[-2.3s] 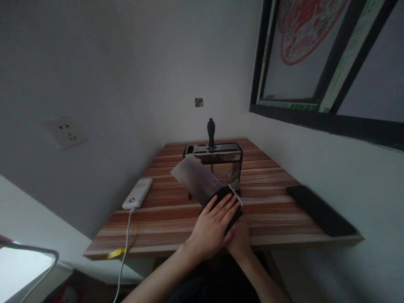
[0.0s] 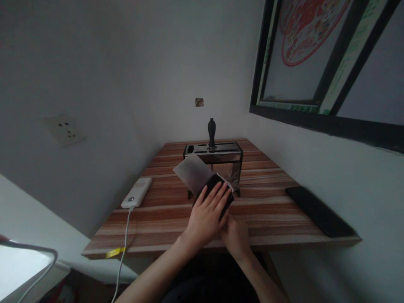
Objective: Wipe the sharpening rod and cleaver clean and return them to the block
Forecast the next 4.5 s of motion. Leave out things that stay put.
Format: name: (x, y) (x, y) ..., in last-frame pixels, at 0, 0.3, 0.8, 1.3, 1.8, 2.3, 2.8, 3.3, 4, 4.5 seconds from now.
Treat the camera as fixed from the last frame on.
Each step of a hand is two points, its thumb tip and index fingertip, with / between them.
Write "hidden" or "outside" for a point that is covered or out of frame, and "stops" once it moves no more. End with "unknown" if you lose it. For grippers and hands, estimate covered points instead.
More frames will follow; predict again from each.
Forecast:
steel cleaver with patterned handle: (199, 177) (203, 182) (200, 180) (207, 187) (207, 188) (201, 181) (203, 182) (207, 188) stops
black folded cleaning cloth: (216, 193) (224, 207) (218, 200) (189, 164) (188, 168) (219, 201) (222, 204) (202, 175) (202, 179) (223, 205)
left hand: (228, 211)/(232, 191) (236, 226)/(241, 205) (231, 218)/(236, 198) (198, 177)/(201, 159) (199, 180)/(201, 161) (234, 221)/(237, 198) (234, 224)/(240, 204) (211, 188)/(216, 170) (214, 195)/(218, 176) (235, 224)/(240, 204)

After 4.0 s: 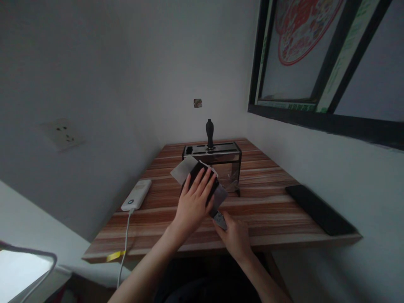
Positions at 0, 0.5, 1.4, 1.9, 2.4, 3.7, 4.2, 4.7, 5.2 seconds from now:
steel cleaver with patterned handle: (206, 189) (205, 188) (205, 187) (206, 189) (201, 181) (207, 193) (201, 183) (200, 180) (208, 191)
black folded cleaning cloth: (201, 180) (223, 206) (183, 161) (200, 178) (220, 202) (193, 178) (221, 205) (219, 201) (193, 171)
left hand: (214, 195)/(217, 176) (235, 225)/(240, 204) (193, 173)/(195, 154) (210, 193)/(213, 174) (233, 222)/(237, 201) (204, 189)/(205, 170) (234, 225)/(238, 204) (233, 220)/(237, 200) (204, 183)/(207, 164)

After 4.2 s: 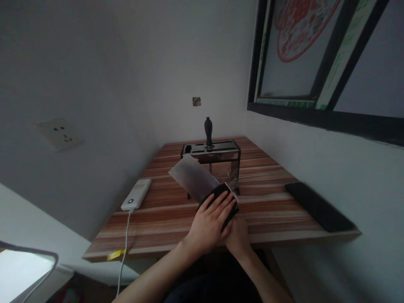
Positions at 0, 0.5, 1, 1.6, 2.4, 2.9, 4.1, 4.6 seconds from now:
steel cleaver with patterned handle: (200, 182) (199, 179) (207, 189) (204, 188) (199, 183) (194, 176) (205, 188) (268, 117)
black folded cleaning cloth: (220, 204) (218, 199) (192, 170) (197, 177) (221, 204) (212, 189) (163, 197) (206, 212)
left hand: (233, 223)/(237, 203) (232, 218)/(236, 198) (203, 181)/(205, 163) (208, 191)/(210, 172) (235, 223)/(238, 201) (222, 206)/(227, 186) (154, 191)/(158, 186) (198, 203)/(201, 198)
right hand: (224, 223)/(219, 222) (222, 221)/(219, 223) (216, 219)/(218, 220) (216, 219)/(218, 219) (223, 222)/(217, 221) (217, 219)/(217, 216) (213, 219)/(217, 218) (267, 159)/(274, 156)

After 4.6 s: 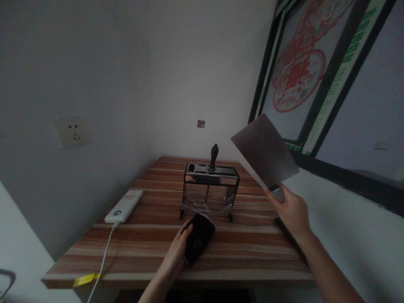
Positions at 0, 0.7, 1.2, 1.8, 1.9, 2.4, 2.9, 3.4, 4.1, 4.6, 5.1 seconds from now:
steel cleaver with patterned handle: (266, 155) (247, 136) (237, 142) (238, 146) (234, 148) (225, 161) (218, 186) (218, 188) (218, 187) (220, 185) (220, 185)
black folded cleaning cloth: (198, 237) (204, 242) (203, 243) (204, 241) (203, 241) (203, 242) (204, 243) (203, 243) (203, 242) (205, 244) (211, 227)
left hand: (192, 225)/(194, 220) (204, 239)/(201, 226) (203, 240)/(200, 228) (204, 240)/(201, 227) (203, 239)/(201, 227) (203, 239)/(201, 227) (202, 239)/(200, 227) (201, 239)/(200, 227) (202, 239)/(202, 226) (204, 240)/(204, 228) (206, 241)/(219, 229)
right hand: (264, 191)/(269, 189) (271, 124)/(284, 122) (255, 122)/(264, 123) (254, 120)/(261, 126) (250, 123)/(258, 128) (231, 142)/(238, 145) (225, 158)/(232, 161) (222, 161)/(231, 164) (227, 157)/(227, 159) (252, 192)/(247, 183) (249, 246)/(244, 243)

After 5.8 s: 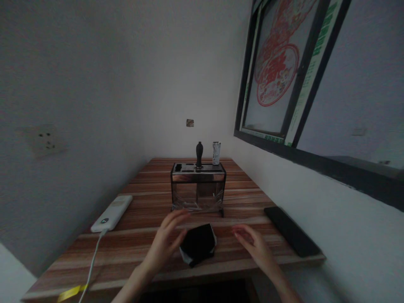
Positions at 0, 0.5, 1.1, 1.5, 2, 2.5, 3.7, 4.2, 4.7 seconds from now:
steel cleaver with patterned handle: (209, 182) (209, 182) (208, 182) (214, 179) (236, 180) (244, 182) stops
metal and clear knife block: (198, 189) (198, 189) (198, 189) (205, 186) (229, 185) (236, 186) stops
left hand: (183, 229)/(188, 215) (172, 193)/(173, 175) (175, 192)/(177, 176) (183, 189)/(184, 173) (208, 187)/(206, 173) (217, 188)/(214, 175) (218, 189)/(214, 174) (216, 193)/(210, 171) (189, 225)/(190, 223)
right hand: (236, 235)/(232, 230) (222, 193)/(223, 177) (220, 190)/(215, 176) (227, 185)/(222, 174) (251, 185)/(245, 176) (261, 187)/(253, 177) (261, 188)/(254, 178) (260, 189)/(255, 177) (230, 224)/(228, 221)

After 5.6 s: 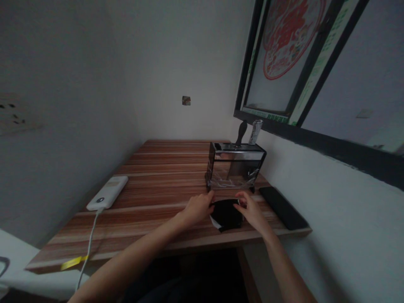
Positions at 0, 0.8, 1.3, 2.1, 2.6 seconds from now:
black folded cleaning cloth: (226, 215) (239, 217) stops
left hand: (212, 207)/(213, 200) (218, 208)/(218, 207) (190, 199)/(188, 204) (190, 203)/(190, 205) (192, 203)/(192, 204)
right hand: (235, 205)/(236, 199) (229, 195)/(229, 196) (190, 175)/(188, 182) (188, 179)/(183, 187) (187, 179)/(183, 188)

